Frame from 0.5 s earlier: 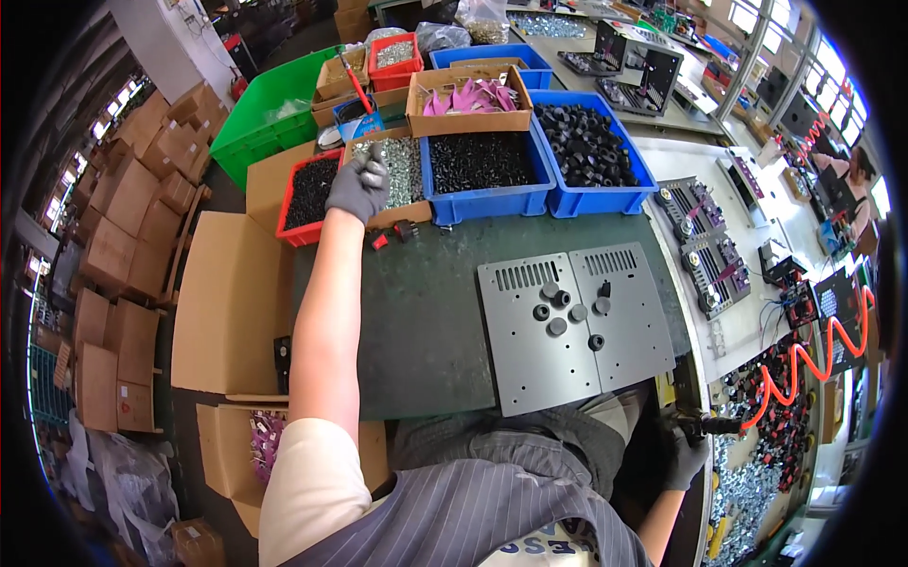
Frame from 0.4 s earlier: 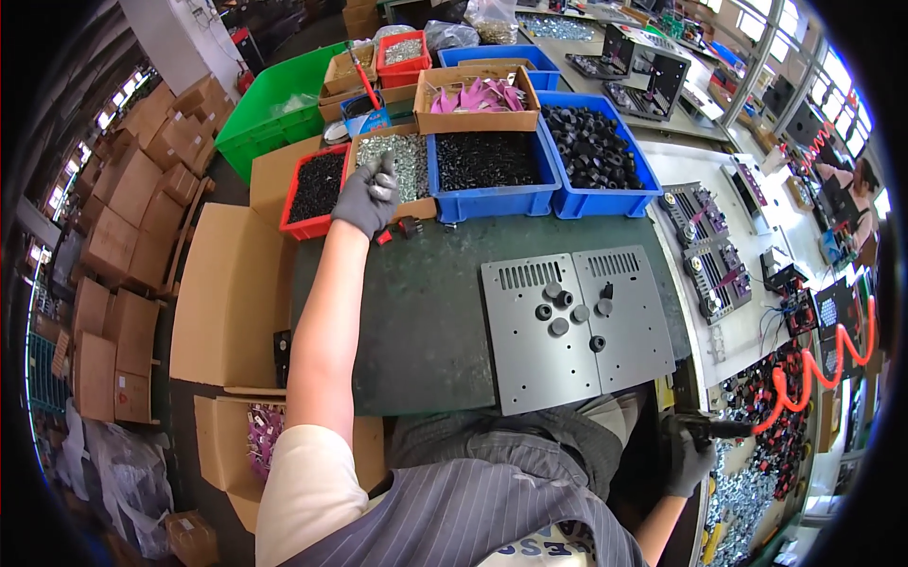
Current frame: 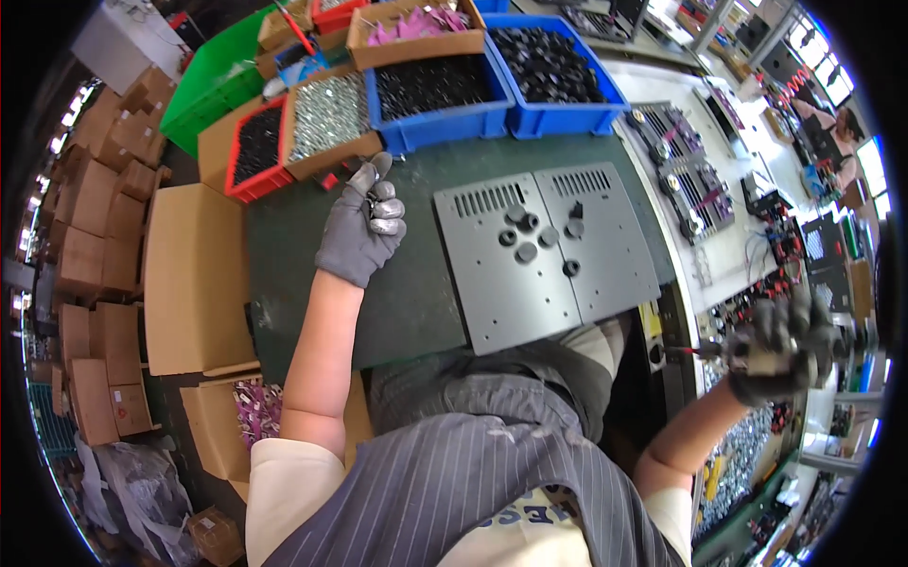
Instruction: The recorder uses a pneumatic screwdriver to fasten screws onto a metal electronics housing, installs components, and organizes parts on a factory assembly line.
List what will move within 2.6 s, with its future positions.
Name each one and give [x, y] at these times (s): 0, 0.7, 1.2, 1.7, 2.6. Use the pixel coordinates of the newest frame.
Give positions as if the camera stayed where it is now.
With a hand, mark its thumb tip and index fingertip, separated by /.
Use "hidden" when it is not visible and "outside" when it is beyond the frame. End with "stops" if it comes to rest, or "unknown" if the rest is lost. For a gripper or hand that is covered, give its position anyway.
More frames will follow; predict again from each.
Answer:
pneumatic screwdriver: [773, 344] [663, 280] [683, 267] [661, 213] [476, 104]
handful of small silver screws: [375, 207] [492, 307] [476, 292] hidden hidden
round black rubber foot: [508, 238] [508, 238] [508, 238] [438, 199] [458, 213]
small silver screw: hidden [524, 278] [553, 281] [526, 252] hidden
left hand: [369, 169]/[387, 160] [506, 268]/[535, 268] [502, 257]/[518, 268] [450, 212]/[444, 194] [471, 219]/[464, 208]
right hand: [805, 368]/[818, 291] [681, 303]/[688, 227] [712, 258]/[713, 209] [667, 200]/[668, 149] [441, 129]/[450, 104]

